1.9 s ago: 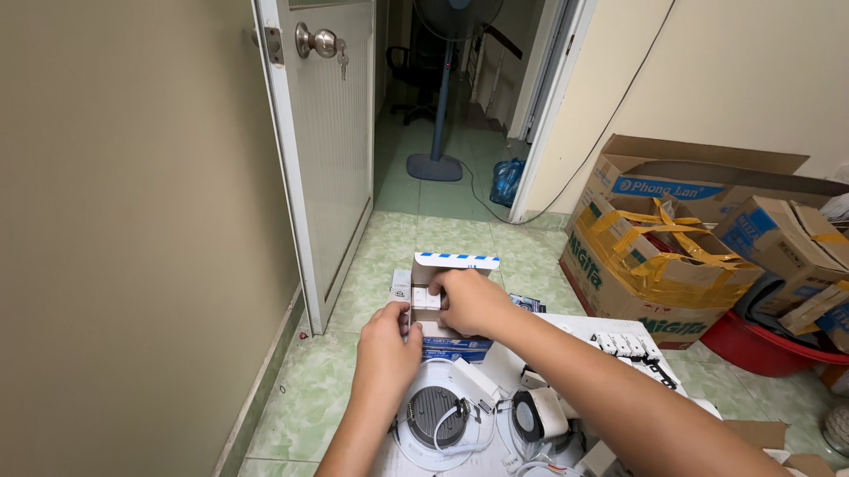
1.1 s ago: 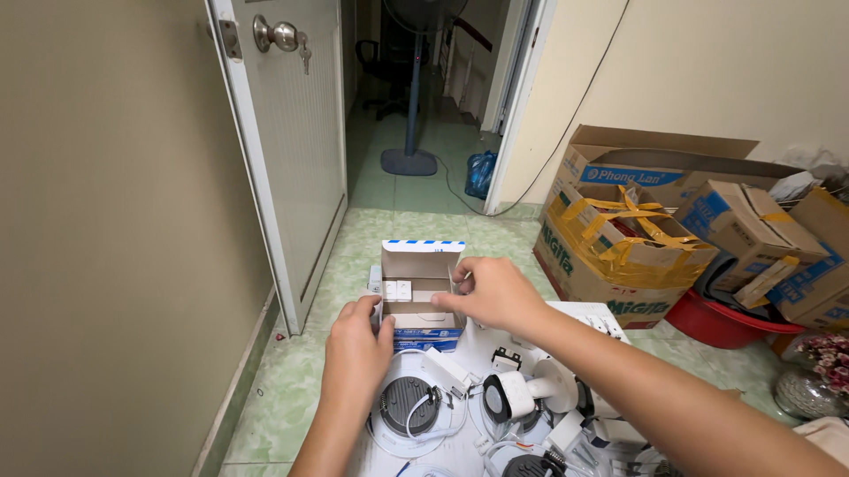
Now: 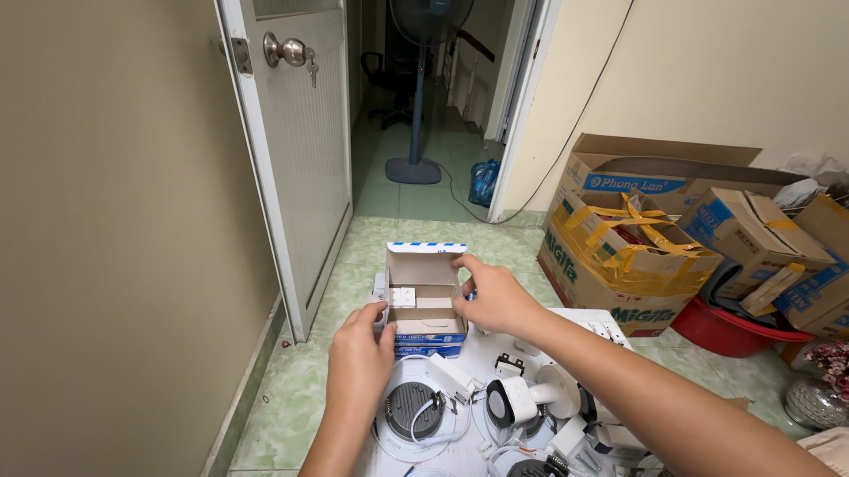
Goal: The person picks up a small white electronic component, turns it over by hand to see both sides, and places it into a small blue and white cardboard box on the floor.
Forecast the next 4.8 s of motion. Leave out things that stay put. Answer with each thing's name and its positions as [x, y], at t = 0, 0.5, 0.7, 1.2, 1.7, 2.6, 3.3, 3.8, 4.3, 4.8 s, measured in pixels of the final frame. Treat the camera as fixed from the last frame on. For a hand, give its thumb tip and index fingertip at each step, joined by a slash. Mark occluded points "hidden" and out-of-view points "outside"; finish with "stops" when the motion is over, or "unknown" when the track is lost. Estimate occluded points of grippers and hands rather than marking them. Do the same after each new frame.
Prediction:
white socket module: hidden hidden hidden hidden [511, 344] [596, 387] [596, 391] [598, 392] [601, 397] [611, 402]
left hand: [389, 326]/[387, 306] [399, 324]/[382, 299] [401, 319]/[385, 298] [400, 319]/[391, 313] [413, 329]/[406, 321] [610, 428]/[585, 350] [609, 426]/[592, 356] [608, 425]/[590, 357] [609, 433]/[596, 366] [624, 437]/[601, 372]
right hand: [458, 299]/[453, 267] [478, 279]/[473, 266] [519, 312]/[496, 304] [522, 345]/[516, 341] [521, 358]/[512, 337] [593, 425]/[596, 384] [609, 422]/[593, 365] [615, 418]/[592, 364] [614, 428]/[593, 372] [615, 432]/[606, 377]

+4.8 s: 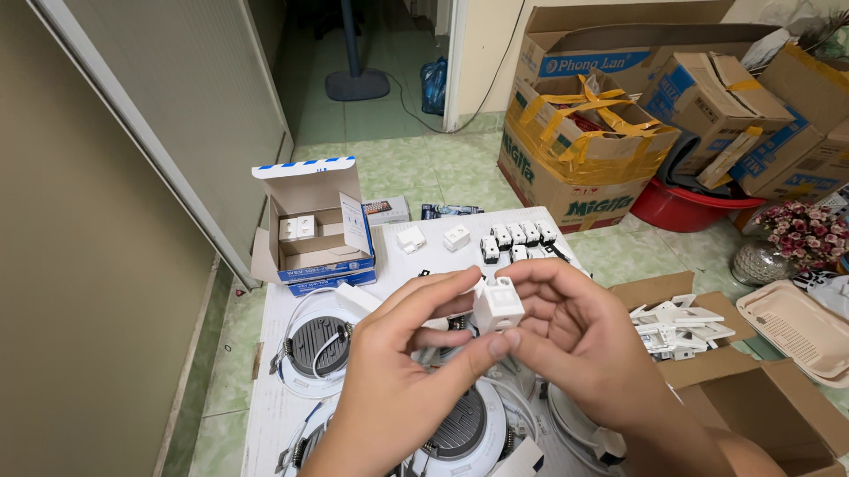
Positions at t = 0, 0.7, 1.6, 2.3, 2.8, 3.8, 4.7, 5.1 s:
left hand: [502, 342]/[481, 274] [495, 338]/[492, 292] [487, 336]/[479, 280] [495, 339]/[477, 272] [498, 341]/[481, 280] [498, 344]/[489, 285] [499, 340]/[479, 271] [495, 342]/[485, 276]
right hand: [505, 336]/[500, 278] [515, 328]/[492, 298] [490, 352]/[486, 282] [504, 339]/[490, 291] [496, 345]/[485, 285] [507, 327]/[488, 284] [498, 342]/[494, 268] [494, 344]/[494, 271]

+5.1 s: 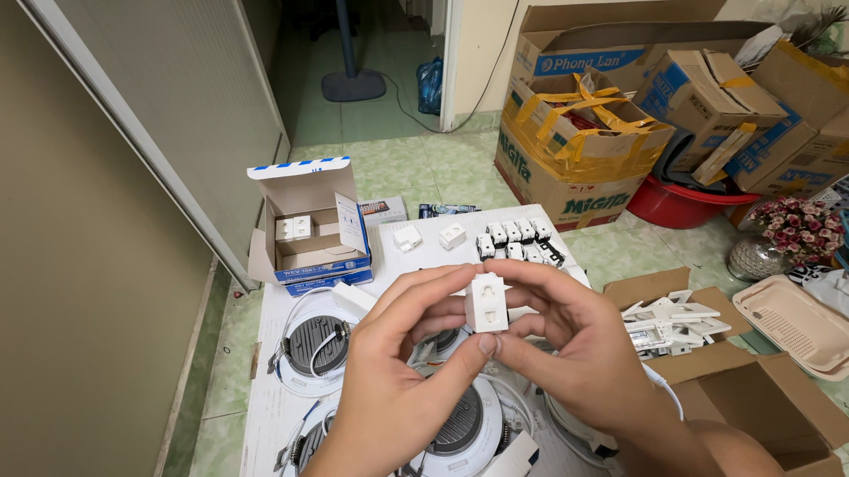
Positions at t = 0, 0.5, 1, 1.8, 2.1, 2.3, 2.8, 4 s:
left hand: [489, 336]/[479, 272] [489, 338]/[465, 274] [480, 340]/[465, 279] [471, 329]/[465, 277] [476, 331]/[471, 281] [469, 329]/[469, 282] [466, 327]/[465, 282] [469, 327]/[460, 284]
right hand: [490, 339]/[489, 267] [485, 336]/[487, 273] [479, 343]/[481, 276] [479, 344]/[488, 279] [477, 342]/[482, 279] stops

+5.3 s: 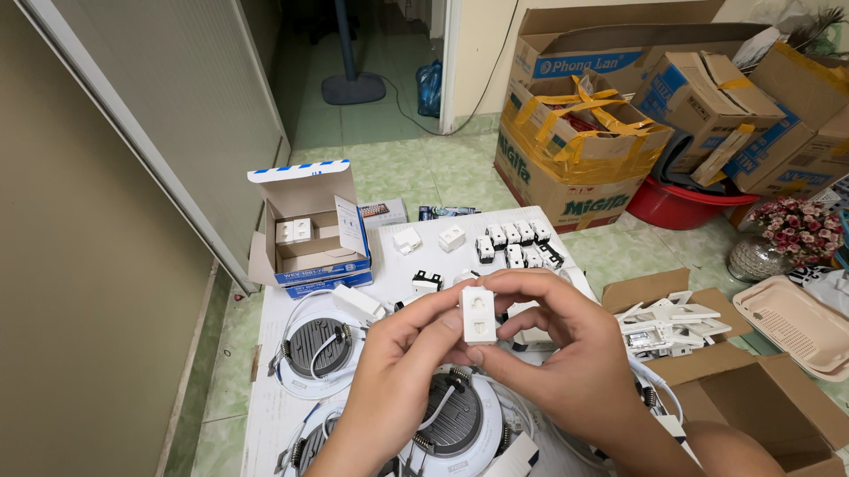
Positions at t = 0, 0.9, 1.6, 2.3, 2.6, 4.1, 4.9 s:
white socket module: [478, 315] [324, 231] [319, 211] [320, 228] stops
white socket module: [451, 238] [451, 238] [451, 238] [451, 238] [451, 238] [479, 317] [484, 314]
left hand: [459, 317]/[481, 283] [280, 278]/[281, 277] [285, 270]/[280, 255] [284, 269]/[279, 256] [283, 268]/[269, 255] [476, 348]/[465, 280] [484, 351]/[471, 281]
right hand: [474, 345]/[483, 285] [325, 255]/[321, 217] [324, 227]/[322, 198] [324, 228]/[325, 220] [362, 185]/[363, 186] [493, 336]/[476, 292] [498, 340]/[484, 285]

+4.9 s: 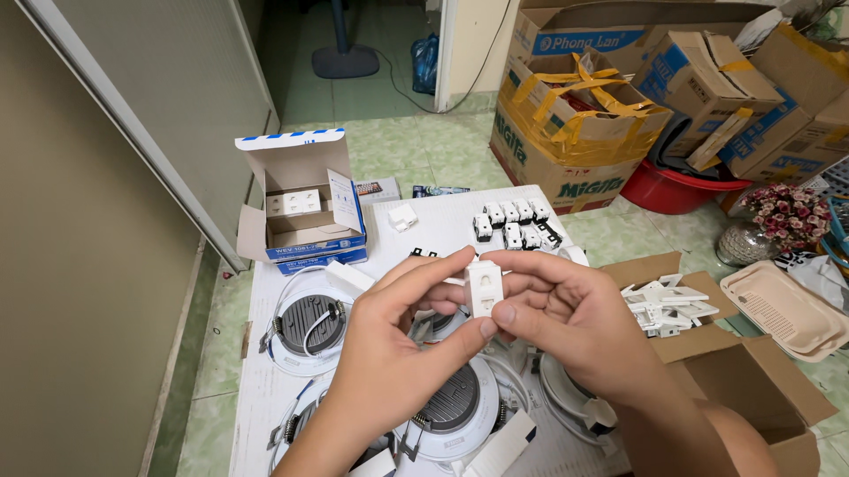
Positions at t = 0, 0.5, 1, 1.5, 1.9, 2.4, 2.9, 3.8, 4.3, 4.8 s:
left hand: [489, 322]/[476, 251] [493, 321]/[477, 260] [488, 316]/[487, 270] [493, 324]/[477, 258] [490, 322]/[471, 255] [488, 324]/[473, 263] [488, 322]/[478, 262] [491, 321]/[475, 262] [498, 330]/[483, 269] [490, 325]/[475, 258]
right hand: [501, 313]/[487, 257] [494, 322]/[490, 257] [513, 312]/[488, 265] [505, 315]/[489, 271] [496, 329]/[489, 265] [507, 317]/[489, 260] [502, 316]/[488, 266] [511, 316]/[481, 266] [506, 313]/[485, 274] [492, 329]/[486, 259]

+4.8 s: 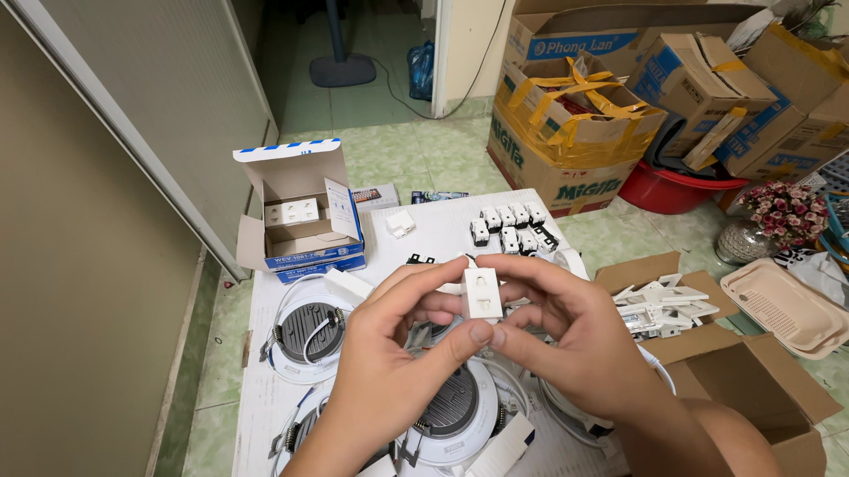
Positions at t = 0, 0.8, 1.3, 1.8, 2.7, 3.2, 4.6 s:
left hand: [486, 329]/[470, 263] [485, 330]/[465, 266] [474, 324]/[463, 270] [477, 325]/[462, 275] [473, 323]/[462, 275] [481, 325]/[458, 275] [455, 306]/[465, 273]
right hand: [488, 332]/[480, 263] [479, 324]/[475, 267] [474, 333]/[474, 269] [475, 335]/[480, 274] [472, 332]/[476, 272] [476, 326]/[474, 272] [470, 331]/[484, 271]

